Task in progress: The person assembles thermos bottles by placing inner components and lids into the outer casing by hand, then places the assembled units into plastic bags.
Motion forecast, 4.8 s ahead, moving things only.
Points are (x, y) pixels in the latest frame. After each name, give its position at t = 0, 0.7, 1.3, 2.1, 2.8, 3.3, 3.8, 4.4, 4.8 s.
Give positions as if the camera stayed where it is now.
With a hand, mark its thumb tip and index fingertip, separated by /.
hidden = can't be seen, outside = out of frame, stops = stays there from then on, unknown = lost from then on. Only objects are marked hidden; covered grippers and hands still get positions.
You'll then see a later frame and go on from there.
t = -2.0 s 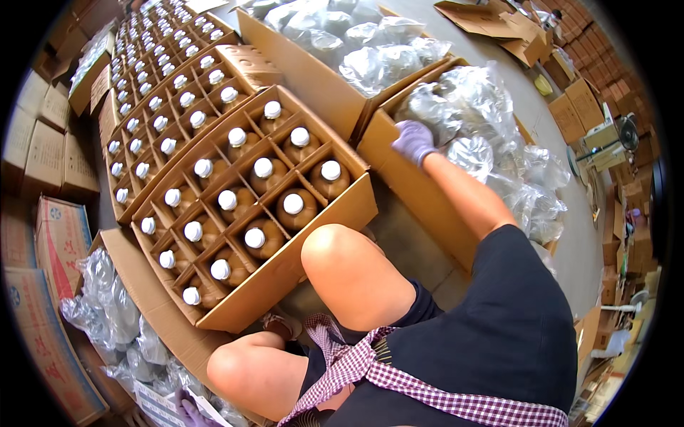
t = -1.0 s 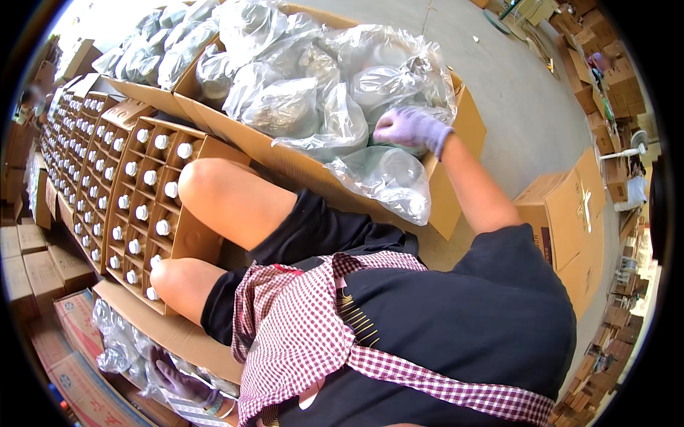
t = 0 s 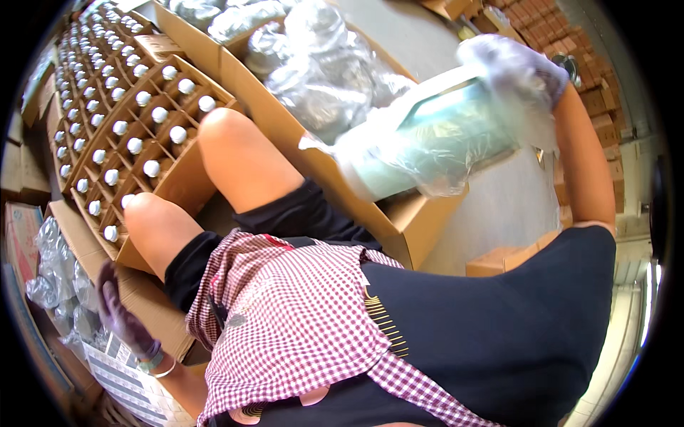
mint green thermos casing: (427, 139) (124, 194) (162, 198) (137, 204) (126, 188) (116, 183) stops
beige thermos base cap: hidden (57, 231) (100, 146) (94, 142) (101, 154) (60, 117) (81, 169) (101, 153) (115, 151)
clear plastic bag: (444, 139) (163, 178) (213, 232) (205, 242) (202, 262) stops
left hand: (103, 290)/(103, 266) (117, 250)/(115, 225) (150, 238)/(134, 212) (148, 256)/(155, 250) (47, 229)/(51, 179) (72, 137)/(60, 130) (82, 172)/(87, 163) (122, 165)/(98, 142) (126, 170)/(97, 143)
right hand: (470, 90)/(464, 79) (205, 127)/(195, 114) (220, 163)/(177, 115) (89, 185)/(98, 174) (143, 127)/(113, 110) (88, 71)/(85, 74) (98, 177)/(72, 151) (97, 139)/(92, 153) (100, 147)/(92, 162)

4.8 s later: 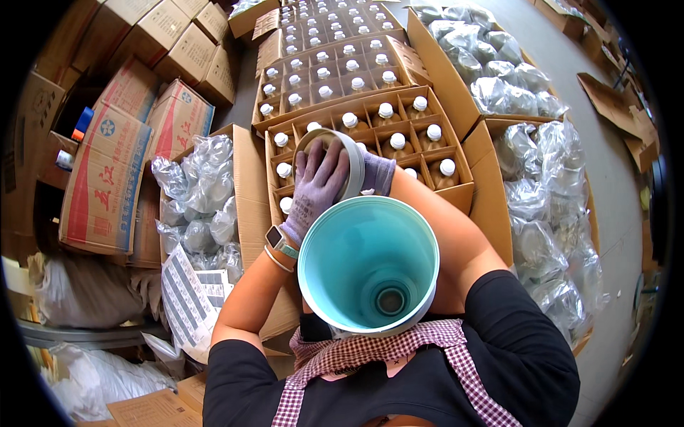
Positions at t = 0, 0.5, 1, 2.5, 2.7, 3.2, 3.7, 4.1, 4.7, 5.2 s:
mint green thermos casing: (369, 265) (369, 265) (378, 275) (363, 243) (369, 248) (368, 253) (363, 242) (366, 242) (361, 249) (361, 238)
beige thermos base cap: (331, 163) (333, 156) (227, 271) (257, 264) (265, 264) (271, 255) (289, 135) (350, 170) (340, 186) (350, 176)
silver glass thermos liner: (445, 173) (445, 173) (429, 170) (336, 212) (349, 208) (351, 204) (350, 198) hidden hidden hidden
left hand: (337, 193)/(320, 150) (352, 192)/(341, 159) (195, 216)/(237, 212) (268, 218)/(291, 187) (269, 224)/(291, 191) (302, 234)/(303, 211) (258, 170)/(230, 149) (323, 207)/(326, 165) (307, 235)/(316, 196) (326, 184)/(338, 163)
right hand: (312, 143)/(296, 150) (320, 152)/(300, 145) (425, 175)/(425, 161) (330, 200)/(331, 172) (316, 201)/(349, 167) (348, 215)/(359, 182) (369, 87)/(332, 76) (395, 165)/(386, 159) (385, 170)/(373, 177) (382, 140)/(373, 159)

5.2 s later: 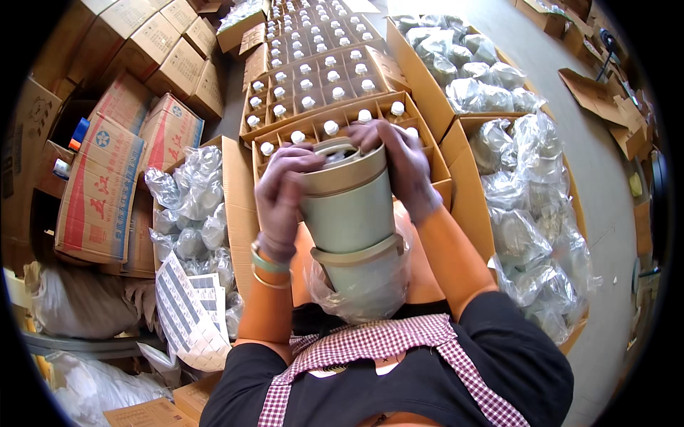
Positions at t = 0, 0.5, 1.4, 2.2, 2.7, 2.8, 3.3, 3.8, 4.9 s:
mint green thermos casing: (351, 226) (355, 280) (362, 212) (359, 346) (370, 319) (379, 284) (356, 265) (356, 303) (300, 293)
beige thermos base cap: (340, 165) (332, 161) (360, 144) (413, 346) (358, 290) (380, 216) (352, 186) (285, 290) hidden
clear plastic bag: (358, 294) (358, 294) (358, 294) (379, 348) (388, 337) (401, 333) (396, 323) (398, 316) (319, 275)
left hand: (317, 170)/(329, 154) (274, 161)/(314, 155) (310, 154)/(332, 157) (342, 303)/(339, 290) (333, 304)/(326, 282) (354, 323)/(335, 292) (351, 343)/(325, 289) (320, 366)/(323, 354) (224, 315)/(205, 297)
right hand: (369, 134)/(362, 151) (317, 184)/(323, 167) (377, 150)/(385, 145) (368, 318)/(354, 295) (367, 277)/(364, 250) (377, 227)/(394, 199) (470, 177)/(462, 163) (389, 288)/(396, 277) (358, 318)/(342, 311)

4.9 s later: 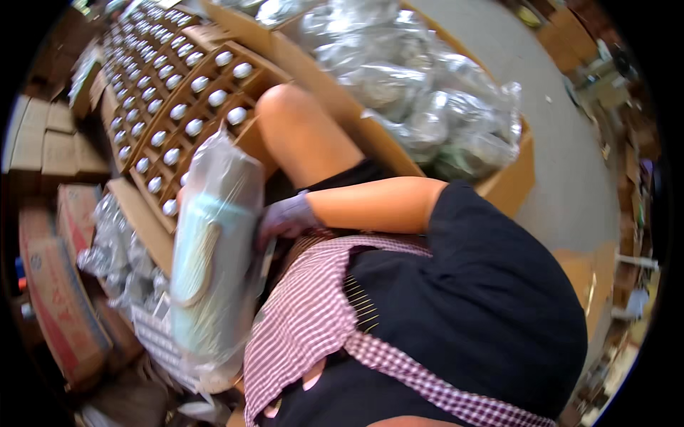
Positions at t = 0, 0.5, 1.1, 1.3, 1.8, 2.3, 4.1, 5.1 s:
mint green thermos casing: (217, 262) (493, 147) (436, 185) (434, 182) (446, 179) (446, 179) hidden hidden
clear plastic bag: (219, 235) (475, 149) (436, 185) (434, 182) (446, 179) (446, 179) hidden hidden
mint green thermos casing: hidden hidden (464, 148) (464, 148) (474, 155) (495, 104) (184, 180) (169, 184)
beige thermos base cap: hidden hidden hidden hidden hidden hidden (149, 148) (136, 154)
clear plastic bag: hidden hidden (464, 148) (464, 148) (474, 155) (479, 101) (204, 224) (204, 224)
left hand: (172, 322)/(152, 318) (251, 157)/(259, 135) (237, 179)/(248, 162) (222, 198)/(233, 183) (190, 205)/(201, 191) (243, 204)/(252, 185) (112, 201)/(120, 151) (132, 160)/(140, 155)
right hand: (274, 249)/(257, 252) (515, 187)/(516, 167) (453, 186)/(453, 183) (456, 196)/(455, 189) (439, 165)/(437, 162) (577, 97)/(540, 38) (173, 144)/(152, 111) (151, 166)/(133, 140)

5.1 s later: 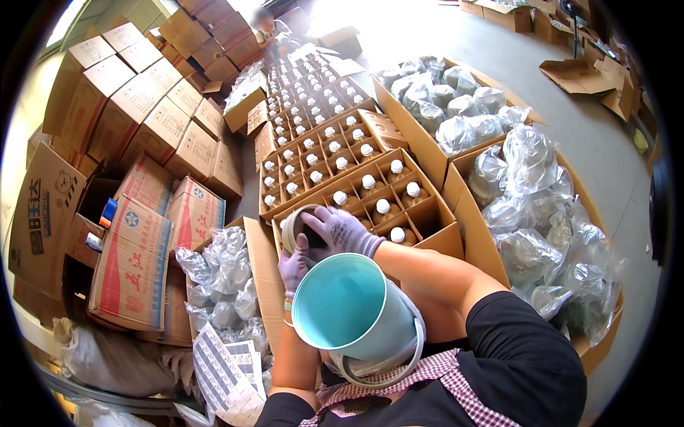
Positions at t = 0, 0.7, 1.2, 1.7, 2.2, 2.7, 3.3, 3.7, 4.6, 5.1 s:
beige thermos base cap: (302, 230) (323, 231) (308, 236) (286, 212) (296, 223) (293, 226) (284, 234) (272, 221) (317, 214) (323, 210)
left hand: (299, 235)/(304, 230) (342, 249)/(309, 210) (280, 218)/(315, 216) (281, 221)/(279, 187) (291, 247)/(300, 211) (270, 235)/(298, 209) (266, 254)/(286, 214) (288, 243)/(273, 207) (327, 243)/(308, 208) (334, 243)/(308, 217)
right hand: (312, 247)/(304, 215) (312, 210)/(299, 230) (326, 253)/(303, 229) (283, 212)/(283, 184) (296, 213)/(317, 214) (333, 225)/(292, 219) (321, 245)/(275, 212) (290, 200)/(308, 219) (312, 193)/(302, 208) (317, 187)/(306, 211)

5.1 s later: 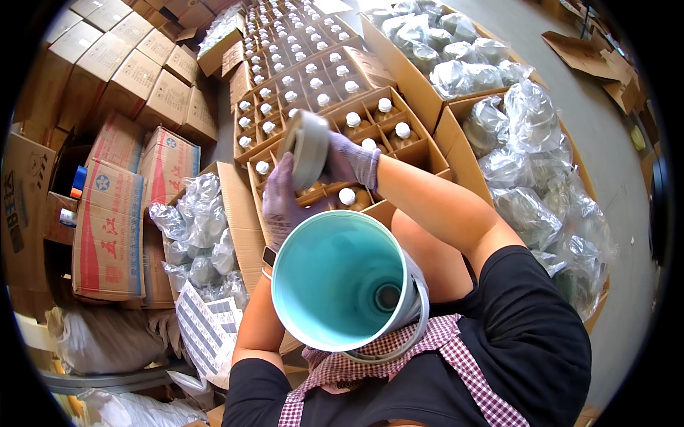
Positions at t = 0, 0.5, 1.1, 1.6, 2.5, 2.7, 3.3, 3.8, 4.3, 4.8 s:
mint green thermos casing: (347, 283) (353, 263) (347, 259) (343, 264) (348, 273) (348, 272) (346, 277) (360, 271) (346, 256) (345, 277)
beige thermos base cap: (306, 149) (273, 355) (149, 282) (276, 284) (260, 301) (260, 297) (260, 294) (265, 270) (210, 202) (305, 225)
silver glass thermos liner: hidden (384, 183) (175, 151) (322, 196) (331, 238) (319, 235) (326, 231) (336, 220) (333, 220) hidden
left hand: (318, 188)/(288, 159) (227, 292)/(248, 285) (166, 205)/(159, 176) (255, 223)/(276, 190) (265, 270)/(275, 219) (245, 269)/(264, 208) (288, 261)/(303, 234) (333, 250)/(312, 224) (190, 235)/(187, 202) (300, 299)/(284, 212)
right hand: (299, 124)/(286, 152) (388, 188)/(378, 173) (340, 201)/(318, 76) (388, 190)/(345, 124) (332, 218)/(304, 213) (310, 248)/(330, 203) (352, 242)/(300, 224) (344, 240)/(335, 206) (314, 133)/(300, 106) (349, 264)/(330, 206)

